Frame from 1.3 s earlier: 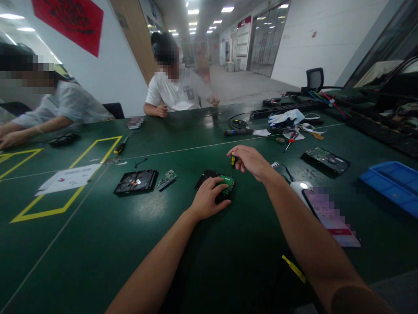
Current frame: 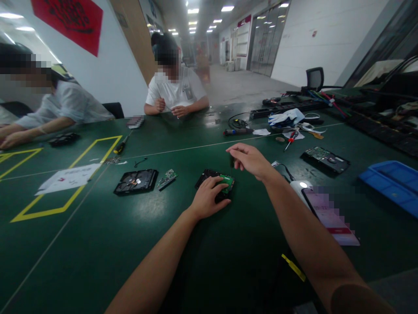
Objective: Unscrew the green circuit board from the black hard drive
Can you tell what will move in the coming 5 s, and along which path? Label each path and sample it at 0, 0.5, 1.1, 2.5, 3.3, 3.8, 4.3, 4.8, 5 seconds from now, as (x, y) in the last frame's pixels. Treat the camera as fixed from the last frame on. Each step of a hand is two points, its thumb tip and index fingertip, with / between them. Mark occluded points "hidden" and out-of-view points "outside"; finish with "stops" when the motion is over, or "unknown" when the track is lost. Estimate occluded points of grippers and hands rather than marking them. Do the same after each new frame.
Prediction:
right hand: (230, 152)/(228, 153) (230, 151)/(228, 155) (230, 154)/(227, 154) (229, 153)/(237, 157) (227, 154)/(227, 158) (231, 153)/(226, 157) (231, 152)/(228, 156) (230, 154)/(231, 159) (230, 153)/(234, 157)

